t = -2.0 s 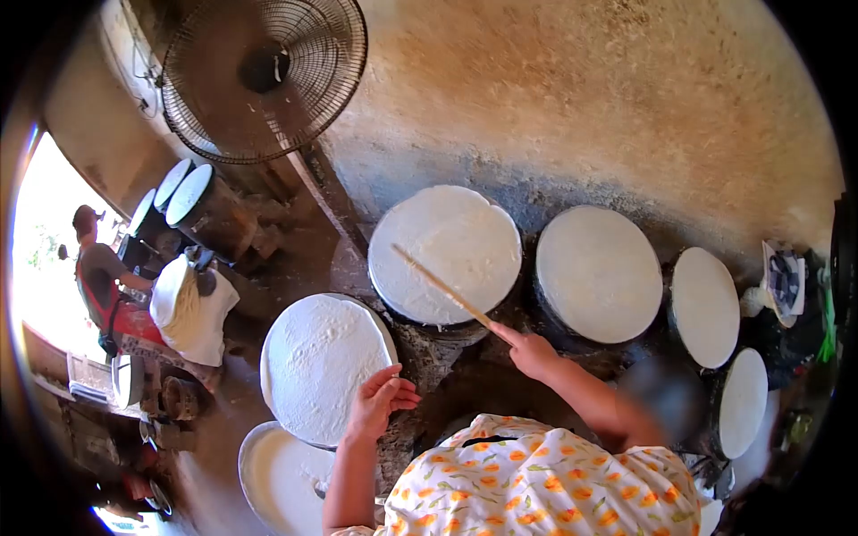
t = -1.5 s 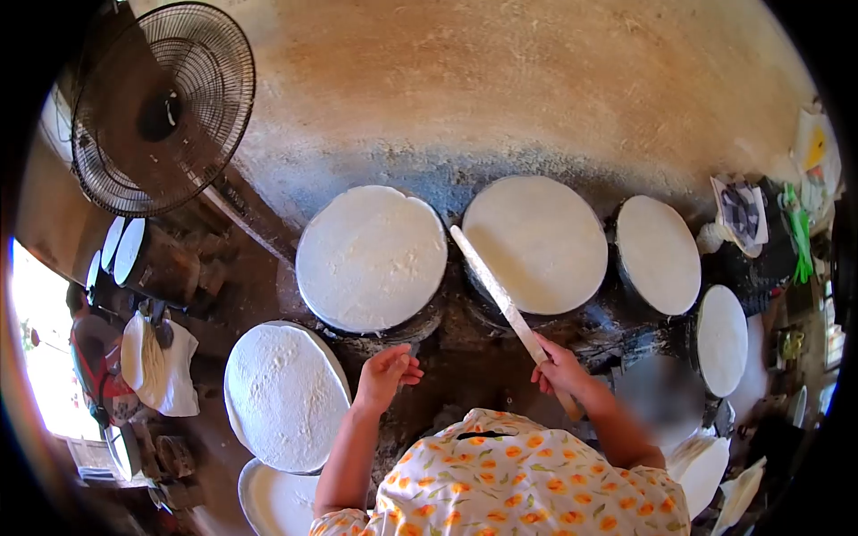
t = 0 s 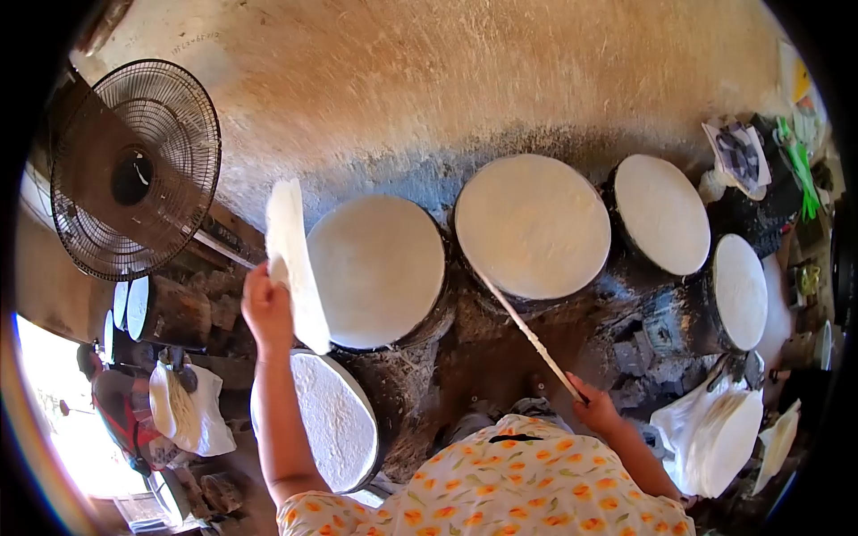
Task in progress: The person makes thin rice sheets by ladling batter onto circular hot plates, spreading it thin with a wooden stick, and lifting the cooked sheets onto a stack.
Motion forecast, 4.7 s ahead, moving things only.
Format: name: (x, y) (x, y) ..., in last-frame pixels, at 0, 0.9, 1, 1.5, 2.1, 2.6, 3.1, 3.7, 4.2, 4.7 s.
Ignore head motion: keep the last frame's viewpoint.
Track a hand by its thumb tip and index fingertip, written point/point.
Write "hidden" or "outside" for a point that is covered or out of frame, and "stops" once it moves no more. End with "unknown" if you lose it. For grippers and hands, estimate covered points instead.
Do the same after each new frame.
long flat wooden stick: (535, 340) (694, 468) (683, 502) outside outside (685, 497) (665, 366) (477, 420) (417, 433) (404, 440)
thin round white rice sheet: (295, 265) (758, 446) (777, 452) (730, 447) (735, 436) stops
left hand: (278, 287)/(277, 293) (755, 450)/(755, 447) (776, 445)/(775, 444) (731, 414)/(731, 415) (731, 422)/(737, 413) (703, 443)/(712, 437) (550, 452)/(547, 440) (423, 525)/(437, 517) (386, 522)/(391, 519) (372, 522)/(374, 525)
right hand: (575, 404)/(569, 377) (656, 501)/(675, 490) (646, 521)/(662, 515) outside outside (642, 528)/(657, 523) (668, 435)/(677, 416) (548, 444)/(532, 435) (499, 455)/(479, 445) (483, 465)/(463, 452)

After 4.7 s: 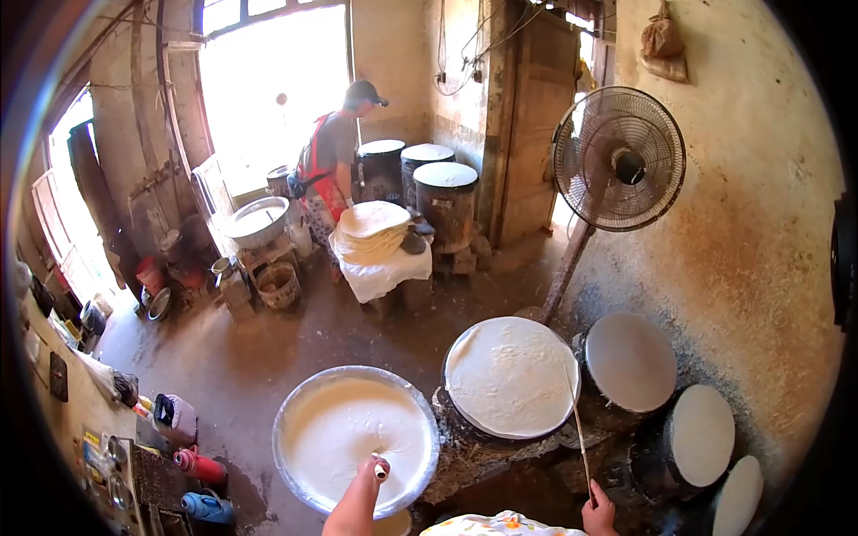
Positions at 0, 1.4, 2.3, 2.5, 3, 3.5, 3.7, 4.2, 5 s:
long flat wooden stick: (582, 442) (547, 426) (592, 396) (648, 383) (675, 405) (673, 393) (670, 386) (663, 363) (665, 385)
metal ladle with wooden handle: (378, 462) (334, 488) (564, 368) (649, 351) (669, 363) (673, 314) (680, 299) (648, 315) (631, 307)
left hand: (374, 456)/(374, 458) (331, 504)/(337, 501) (538, 397)/(536, 406) (623, 377)/(624, 381) (650, 378)/(650, 378) (648, 330)/(657, 316) (660, 317)/(665, 310) (630, 333)/(630, 337) (614, 323)/(616, 328)
right hand: (592, 501)/(593, 483) (577, 485)/(574, 465) (613, 466)/(616, 443) (650, 449)/(660, 422) (660, 460)/(672, 437) (656, 461)/(670, 439) (653, 459)/(667, 437) (657, 400)/(663, 383) (654, 409)/(661, 393)

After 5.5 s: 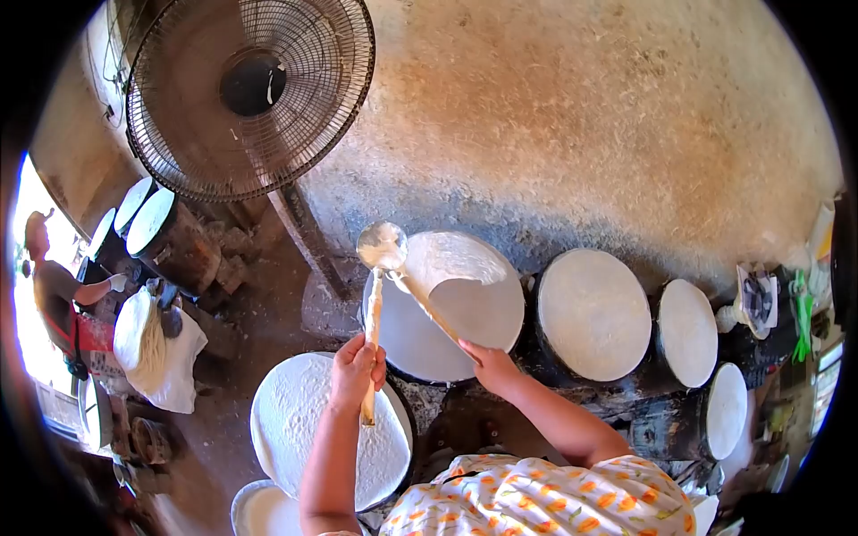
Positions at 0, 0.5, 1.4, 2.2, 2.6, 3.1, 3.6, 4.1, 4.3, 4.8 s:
long flat wooden stick: (445, 328) (443, 319) (449, 338) (452, 332) (465, 336) (493, 349) (514, 373) (515, 391) (461, 405) (528, 379)
metal ladle with wooden handle: (373, 314) (357, 315) (363, 355) (364, 402) (374, 416) (390, 429) (393, 437) (347, 472) (348, 479) (369, 466)
left hand: (372, 344)/(378, 352) (356, 353)/(368, 341) (368, 392)/(378, 388) (377, 439)/(381, 424) (389, 452)/(391, 436) (408, 464)/(409, 447) (402, 473)/(407, 456) (356, 506)/(364, 491) (353, 511)/(362, 503) (371, 495)/(383, 500)
right hand: (479, 360)/(464, 336) (490, 360)/(472, 338) (512, 363)/(488, 347) (521, 338)/(491, 332) (530, 336)/(502, 333) (555, 340)/(529, 338) (568, 388)/(550, 380) (545, 430)/(528, 415) (501, 442)/(484, 427) (546, 424)/(537, 402)

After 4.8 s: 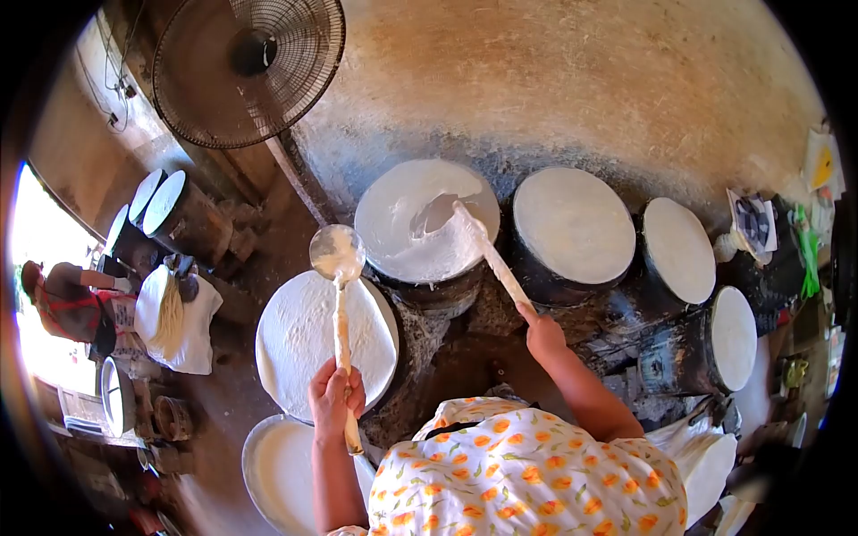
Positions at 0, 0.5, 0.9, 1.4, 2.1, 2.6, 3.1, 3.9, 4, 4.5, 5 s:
long flat wooden stick: (508, 280) (509, 267) (507, 258) (510, 230) (448, 249) (456, 246) (486, 266) (454, 235) (476, 232) (509, 257) (451, 305)
metal ladle with wooden handle: (342, 332) (360, 306) (363, 301) (333, 333) (364, 323) (379, 310) (387, 277) (399, 304) (399, 296) (295, 357) (321, 492)
left hand: (343, 366)/(354, 372) (359, 343)/(371, 347) (365, 343)/(375, 332) (333, 382)/(346, 359) (366, 362)/(376, 349) (385, 351)/(393, 355) (393, 302)/(398, 306) (393, 336)/(406, 323) (391, 337)/(406, 320) (315, 404)/(313, 377) (328, 492)/(334, 492)
right hand: (532, 327)/(519, 303) (540, 311)/(526, 294) (532, 300)/(521, 284) (523, 264)/(516, 238) (494, 288)/(474, 267) (499, 283)/(483, 262) (534, 303)/(514, 282) (519, 292)/(501, 267) (523, 288)/(509, 261) (526, 302)/(518, 275) (501, 333)/(478, 310)

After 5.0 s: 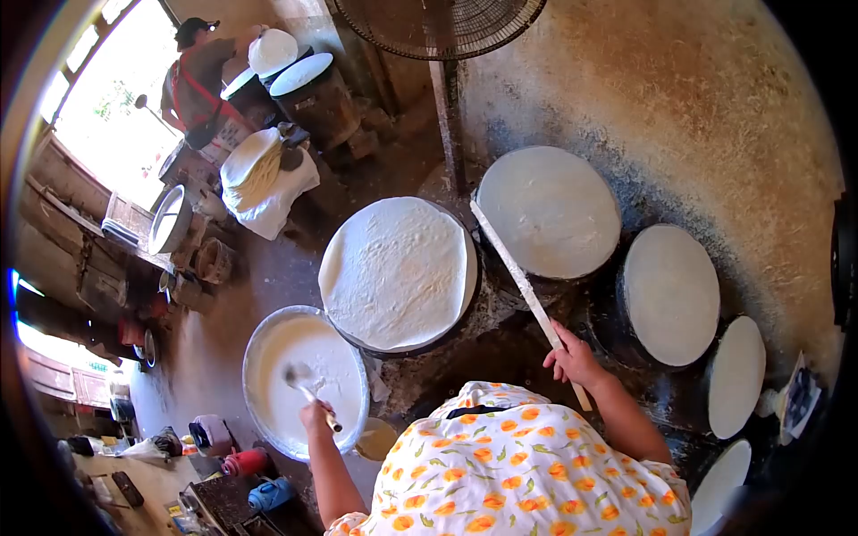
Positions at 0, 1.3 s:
long flat wooden stick: (532, 301) (595, 450)
thin round white rice sheet: (394, 273) (482, 295)
left hand: (316, 399)/(321, 401) (489, 366)/(481, 355)
right hand: (559, 354)/(552, 321) (561, 506)/(583, 482)

